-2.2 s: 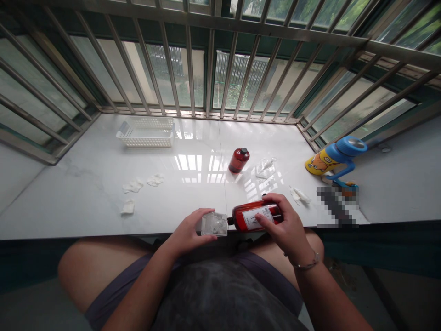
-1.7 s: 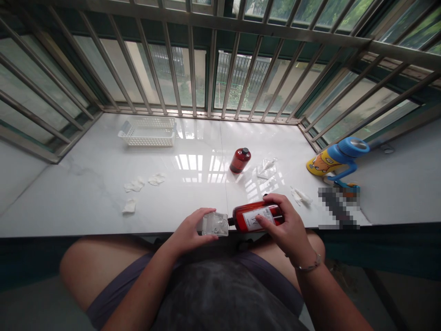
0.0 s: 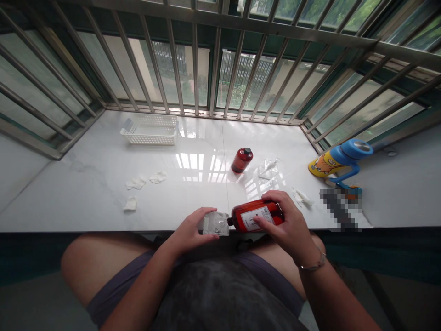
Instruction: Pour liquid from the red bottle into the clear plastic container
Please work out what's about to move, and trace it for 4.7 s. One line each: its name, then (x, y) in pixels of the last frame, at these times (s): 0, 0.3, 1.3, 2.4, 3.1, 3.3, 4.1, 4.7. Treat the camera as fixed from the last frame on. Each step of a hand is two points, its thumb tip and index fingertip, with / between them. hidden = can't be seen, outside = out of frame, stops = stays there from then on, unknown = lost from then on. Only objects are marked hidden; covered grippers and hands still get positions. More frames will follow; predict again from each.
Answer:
red bottle with white label: (256, 215) (254, 215) (246, 216) (235, 223) (212, 236) (211, 236) (213, 222) (215, 231)
clear plastic container: (216, 223) (215, 224) (213, 211) (208, 204) stops
black bottle cap: hidden hidden (268, 197) (268, 197) (269, 197) (269, 197) (237, 216) (235, 225)
left hand: (218, 237)/(217, 211) (217, 237)/(217, 211) (214, 221)/(206, 202) (215, 230)/(203, 198) (222, 252)/(212, 218) (219, 251)/(210, 219) (216, 233)/(214, 205) (219, 247)/(220, 213)
right hand: (256, 216)/(263, 199) (254, 215)/(262, 199) (263, 204)/(252, 204) (240, 209)/(226, 215) (258, 201)/(258, 198) (268, 197)/(270, 193) (234, 223)/(232, 209) (237, 232)/(225, 226)

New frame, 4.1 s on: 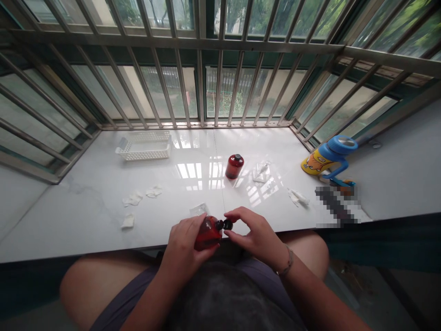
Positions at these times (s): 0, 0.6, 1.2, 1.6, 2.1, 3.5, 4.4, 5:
red bottle with white label: (207, 233) (211, 242) (211, 240) (208, 244) (212, 245) (219, 250) (219, 245) (221, 242)
black bottle cap: (227, 224) (224, 235) (224, 231) (220, 235) (226, 237) (233, 241) (232, 236) (233, 233)
left hand: (212, 243)/(207, 216) (216, 258)/(214, 223) (217, 257)/(212, 221) (214, 261)/(209, 224) (218, 262)/(214, 224) (224, 274)/(223, 231) (226, 263)/(220, 225) (231, 257)/(219, 223)
right hand: (227, 231)/(224, 218) (229, 241)/(217, 235) (228, 243)/(215, 227) (221, 248)/(211, 231) (231, 247)/(217, 231) (234, 251)/(222, 233) (235, 244)/(231, 232) (233, 238)/(235, 230)

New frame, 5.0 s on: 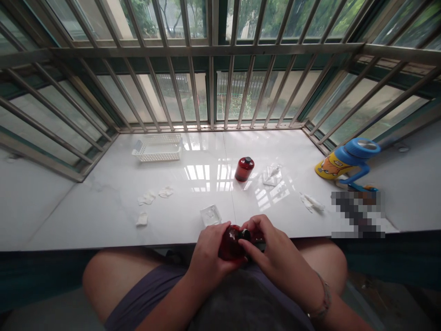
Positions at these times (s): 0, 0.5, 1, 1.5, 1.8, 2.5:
right hand: (244, 240)/(246, 232) (247, 244)/(247, 237) (245, 239)/(246, 231) (244, 239)/(255, 238) (245, 240)/(256, 241) (245, 241)/(260, 241)

